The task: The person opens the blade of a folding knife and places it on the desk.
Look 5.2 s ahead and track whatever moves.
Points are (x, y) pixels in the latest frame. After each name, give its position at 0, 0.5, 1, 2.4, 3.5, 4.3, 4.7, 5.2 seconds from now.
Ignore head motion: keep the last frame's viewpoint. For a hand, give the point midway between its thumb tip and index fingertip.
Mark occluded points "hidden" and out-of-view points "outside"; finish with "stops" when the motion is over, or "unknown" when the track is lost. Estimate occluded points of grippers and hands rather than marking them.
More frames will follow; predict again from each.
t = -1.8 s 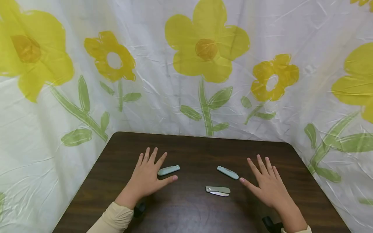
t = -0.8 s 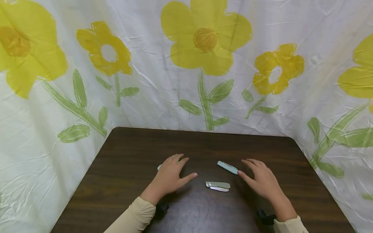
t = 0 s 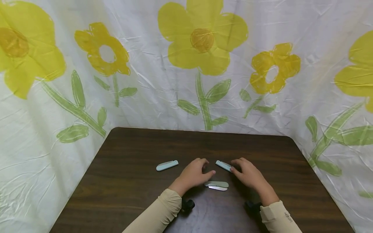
light blue folding knife: (226, 166) (226, 166) (223, 166) (218, 161) (214, 162) (211, 165) stops
left hand: (210, 168) (215, 164) (216, 167) (216, 157) (212, 159) (209, 162) stops
right hand: (228, 166) (225, 166) (224, 168) (218, 164) (214, 166) stops

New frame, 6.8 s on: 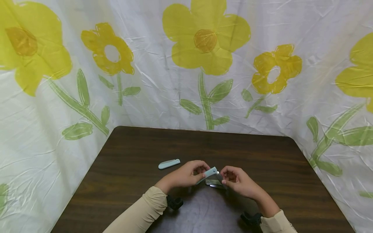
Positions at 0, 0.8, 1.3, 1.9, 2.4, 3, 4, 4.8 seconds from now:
light blue folding knife: (210, 173) (210, 178) (207, 184) (206, 189) (207, 191) (206, 192) (207, 180) (195, 173)
left hand: (206, 174) (204, 179) (201, 184) (200, 187) (202, 187) (201, 189) (202, 181) (191, 177)
right hand: (218, 180) (219, 185) (217, 189) (218, 192) (220, 193) (219, 194) (221, 175) (225, 172)

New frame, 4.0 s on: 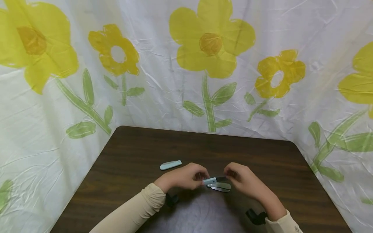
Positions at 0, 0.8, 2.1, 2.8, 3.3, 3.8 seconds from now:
light blue folding knife: (212, 181) (198, 173) (190, 174) (194, 179) stops
left hand: (204, 183) (193, 178) (186, 179) (204, 186) (209, 187) (209, 180)
right hand: (223, 177) (227, 175) (220, 183) (214, 185) stops

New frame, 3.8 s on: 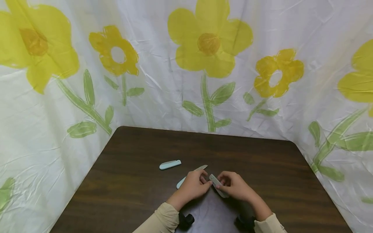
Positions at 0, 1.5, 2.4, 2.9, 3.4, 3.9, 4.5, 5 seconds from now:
gray-green folding knife: (217, 183) (215, 166) (213, 167) (213, 168) (213, 169) (213, 169) (214, 171) (214, 173)
left hand: (209, 179) (210, 167) (206, 167) (204, 168) (202, 168) stops
right hand: (214, 184) (214, 166) (212, 168) (212, 169) (211, 170) (211, 170) (212, 173) (213, 174)

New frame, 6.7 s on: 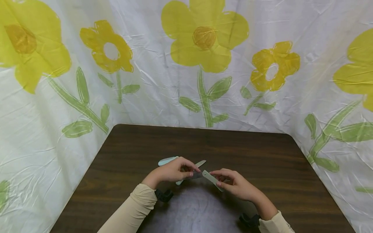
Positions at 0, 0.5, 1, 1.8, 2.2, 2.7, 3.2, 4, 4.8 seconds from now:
gray-green folding knife: (210, 177) (212, 180) (210, 183) (207, 190) (206, 192) (208, 195) (208, 197) (206, 198) (204, 203)
left hand: (194, 174) (195, 177) (195, 179) (195, 184) (194, 188) (194, 190) (194, 191) (194, 191) (191, 180)
right hand: (211, 179) (212, 181) (211, 183) (211, 187) (211, 190) (211, 193) (211, 195) (211, 193) (209, 190)

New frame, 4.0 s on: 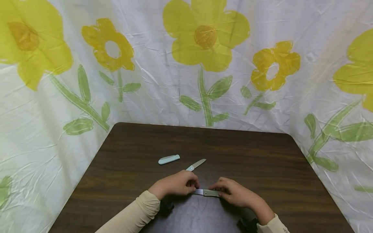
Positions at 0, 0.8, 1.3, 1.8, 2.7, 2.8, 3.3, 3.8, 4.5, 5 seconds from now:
gray-green folding knife: (207, 193) (205, 197) (199, 194) stops
light blue folding knife: (169, 159) (169, 159) (169, 159) (169, 159) (167, 159) (167, 159) (167, 159) (166, 161) (174, 159) (182, 160)
left hand: (194, 189) (191, 179) (184, 169) (167, 163) (161, 161) (162, 161) (162, 161) (165, 161) (170, 154) (179, 154)
right hand: (211, 192) (209, 188) (202, 176) (191, 171) (172, 162) (170, 161) (166, 159) (167, 160) (174, 158) (181, 157)

